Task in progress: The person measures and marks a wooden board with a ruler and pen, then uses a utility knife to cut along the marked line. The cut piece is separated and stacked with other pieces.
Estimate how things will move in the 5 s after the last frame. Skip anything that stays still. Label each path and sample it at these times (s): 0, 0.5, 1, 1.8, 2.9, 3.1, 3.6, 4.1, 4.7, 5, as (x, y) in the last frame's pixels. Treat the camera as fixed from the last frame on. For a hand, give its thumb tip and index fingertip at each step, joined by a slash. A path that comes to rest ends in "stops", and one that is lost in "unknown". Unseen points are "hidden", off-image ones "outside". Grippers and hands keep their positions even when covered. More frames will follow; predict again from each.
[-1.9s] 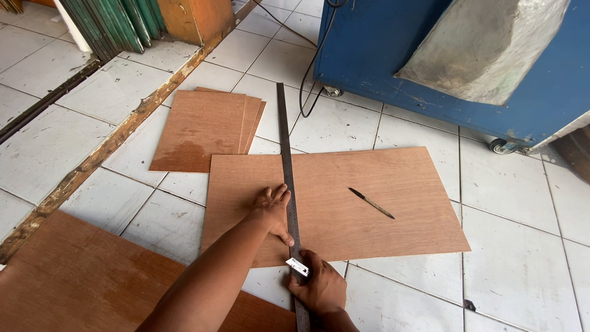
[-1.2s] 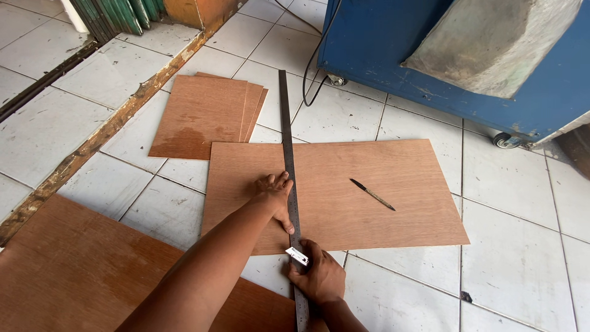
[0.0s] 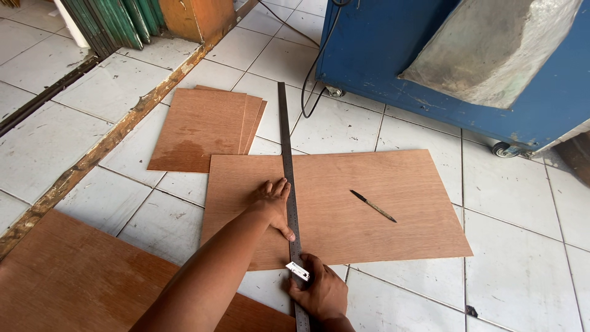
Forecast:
long steel ruler: (290, 198) (290, 196) (290, 191) (288, 180) (289, 180) (288, 180) (288, 180) (287, 189) stops
metal utility knife: (299, 271) (298, 271) (315, 257) (299, 160) (296, 168) (296, 172) (298, 190) (300, 220) (302, 219) (301, 238)
left hand: (292, 243)/(289, 183) (291, 242)/(289, 183) (292, 244)/(290, 184) (293, 242)/(290, 183) (294, 241)/(292, 184) (295, 240)/(289, 189) (296, 240)/(289, 186) (284, 241)/(287, 187) (291, 249)/(288, 198) (285, 244)/(286, 198)
right hand: (293, 281)/(304, 258) (292, 281)/(303, 259) (309, 255)/(315, 270) (296, 162)/(303, 172) (293, 190)/(297, 184) (294, 189)/(299, 190) (297, 206)/(302, 207) (301, 240)/(303, 240) (302, 239)/(303, 240) (306, 261)/(307, 264)

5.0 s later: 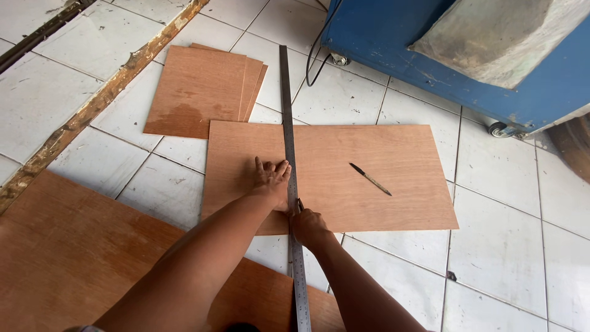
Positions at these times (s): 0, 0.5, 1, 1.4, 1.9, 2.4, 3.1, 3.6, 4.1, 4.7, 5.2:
long steel ruler: (290, 159) (291, 164) (285, 168) (275, 163) (274, 155) (275, 156) (276, 159) (276, 170) (276, 167) (274, 157) (275, 156)
metal utility knife: (300, 206) (304, 244) (324, 211) (315, 167) (297, 130) (296, 130) (300, 165) (307, 224) (312, 239) (299, 130) (295, 130)
left hand: (287, 211)/(289, 167) (295, 220)/(291, 167) (287, 226)/(295, 193) (275, 245)/(286, 195) (274, 244)/(286, 192) (276, 245)/(287, 191) (277, 239)/(288, 193) (273, 238)/(285, 198) (277, 237)/(287, 193) stops
right hand: (304, 227)/(304, 230) (300, 259)/(306, 262) (320, 222)/(329, 226) (318, 176)/(306, 185) (298, 137)/(304, 142) (302, 138)/(300, 146) (308, 190)/(304, 185) (312, 248)/(315, 250) (324, 260)/(319, 263) (301, 160)/(302, 147) (297, 142)/(300, 143)

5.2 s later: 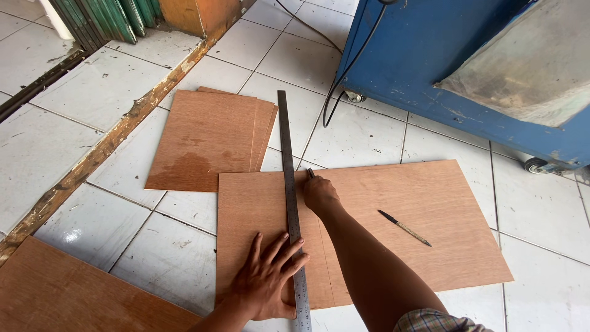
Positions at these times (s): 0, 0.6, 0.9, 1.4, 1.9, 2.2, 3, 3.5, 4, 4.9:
long steel ruler: (292, 210) (292, 215) (291, 223) (296, 243) (331, 230) (336, 231) (340, 226) (336, 222) (382, 211) (472, 331)
metal utility knife: (311, 174) (318, 214) (325, 267) (325, 273) (345, 237) (349, 236) (349, 227) (338, 221) (379, 206) (513, 319)
small plywood panel: hidden hidden hidden hidden (266, 227) (270, 226) (272, 208) (215, 152) (209, 163) (209, 163)
left hand: (300, 316)/(307, 254) (299, 318)/(307, 256) (292, 313)/(306, 257) (296, 326)/(293, 250) (248, 265)/(226, 238) (235, 237)/(224, 238) (238, 198)/(239, 196) (161, 138)/(134, 125) (343, 306)/(346, 265) (289, 277)/(276, 246)
right hand: (314, 188)/(316, 188) (320, 237)/(325, 230) (326, 290)/(331, 289) (316, 299)/(326, 302) (332, 260)/(354, 254) (327, 267)/(358, 252) (334, 250)/(357, 240) (330, 248)/(345, 235) (388, 225)/(388, 214) (505, 319)/outside

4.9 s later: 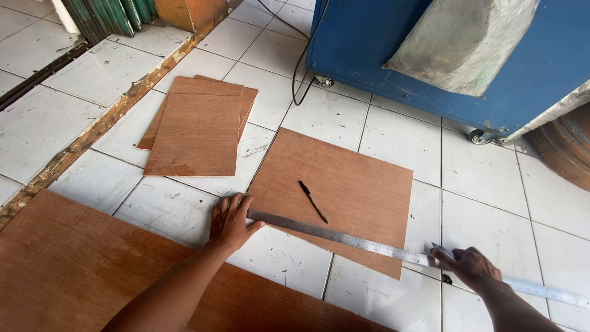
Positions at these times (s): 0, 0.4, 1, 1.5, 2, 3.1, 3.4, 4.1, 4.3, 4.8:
metal utility knife: (444, 252) (357, 225) (323, 271) stops
pen with black cap: (313, 202) (313, 202) (330, 186) (375, 250) (408, 239) (358, 242) (358, 241) (351, 242) stops
large plywood board: (330, 196) (330, 196) (330, 196) (330, 196) (337, 191) (342, 188) stops
left hand: (263, 223)/(252, 198) (264, 218)/(246, 196) (267, 215)/(243, 202) (274, 210)/(249, 201) (273, 209)/(248, 203) (278, 207)/(249, 205) (276, 207)/(248, 205) (281, 207)/(250, 203) stops
right hand: (434, 248)/(450, 271) (361, 223)/(361, 230) (330, 202)/(336, 207) (350, 246)/(360, 233) (413, 224)/(418, 218) (352, 231)/(356, 224) (351, 230)/(355, 224) (331, 238)/(340, 222) (331, 237)/(342, 222) (335, 235)/(346, 224)

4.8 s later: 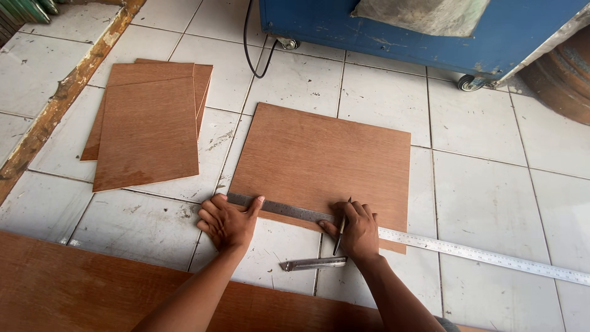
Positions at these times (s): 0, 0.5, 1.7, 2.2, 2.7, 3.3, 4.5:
long steel ruler: (398, 237) (399, 237) (399, 231) (399, 231) (398, 231) (398, 232) (412, 230)
pen with black cap: (342, 227) (352, 215) (349, 209) (354, 199) (356, 193) (348, 195) (351, 217)
left hand: (261, 201)/(225, 202) (260, 199)/(224, 202) (262, 198)/(226, 203) (261, 198)/(226, 203) (261, 198)/(226, 203) (261, 199)/(226, 203) (228, 213)/(219, 180)
right hand: (322, 222)/(334, 208) (338, 199)/(340, 188) (334, 200)/(337, 200) (339, 197)/(341, 198) (333, 197)/(334, 201) (329, 201)/(331, 204) (348, 213)/(344, 206)

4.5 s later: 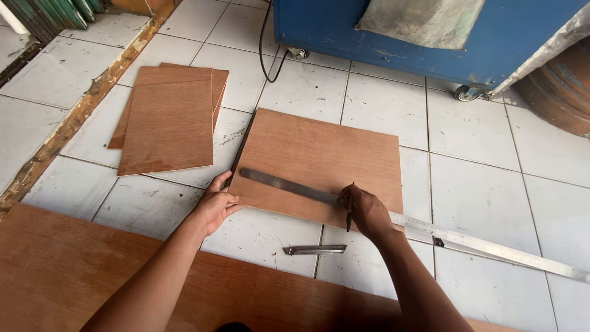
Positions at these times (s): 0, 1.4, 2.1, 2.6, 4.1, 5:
long steel ruler: (406, 221) (374, 160) (371, 156) (372, 152) (375, 158) (380, 158)
pen with black cap: (350, 208) (328, 164) (325, 154) (326, 153) (340, 140) (354, 159)
large plywood board: (320, 169) (303, 182) stops
left hand: (238, 199)/(230, 171) (247, 143)/(231, 146) (256, 144)/(231, 146) (256, 144)/(231, 147) (259, 142)/(231, 145) (253, 161)/(231, 150)
right hand: (348, 205)/(344, 198) (320, 160)/(319, 151) (314, 154)/(316, 142) (313, 151)/(315, 141) (319, 135)/(324, 148) (346, 162)/(344, 150)

